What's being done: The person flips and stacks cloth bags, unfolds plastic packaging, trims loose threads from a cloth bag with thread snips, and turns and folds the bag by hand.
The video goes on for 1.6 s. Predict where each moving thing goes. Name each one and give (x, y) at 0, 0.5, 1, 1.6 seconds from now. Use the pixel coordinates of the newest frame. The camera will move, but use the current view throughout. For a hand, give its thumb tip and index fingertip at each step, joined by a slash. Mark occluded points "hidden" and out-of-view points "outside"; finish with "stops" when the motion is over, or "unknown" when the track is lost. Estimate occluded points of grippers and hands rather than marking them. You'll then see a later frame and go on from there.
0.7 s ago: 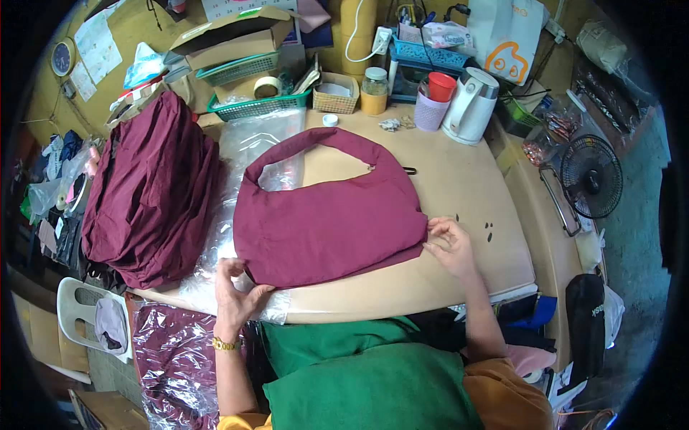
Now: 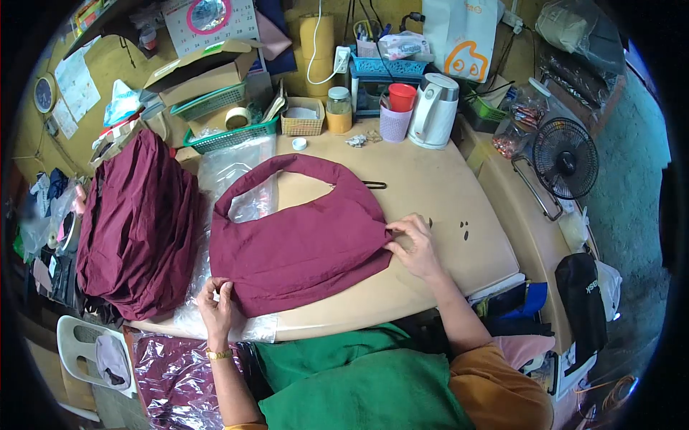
left hand: (228, 282)/(228, 286) (217, 277)/(224, 283) (245, 276)/(246, 276) (274, 304)/(252, 290)
right hand: (391, 241)/(397, 234) (387, 214)/(391, 217) (296, 260)/(300, 238) (246, 244)/(265, 243)

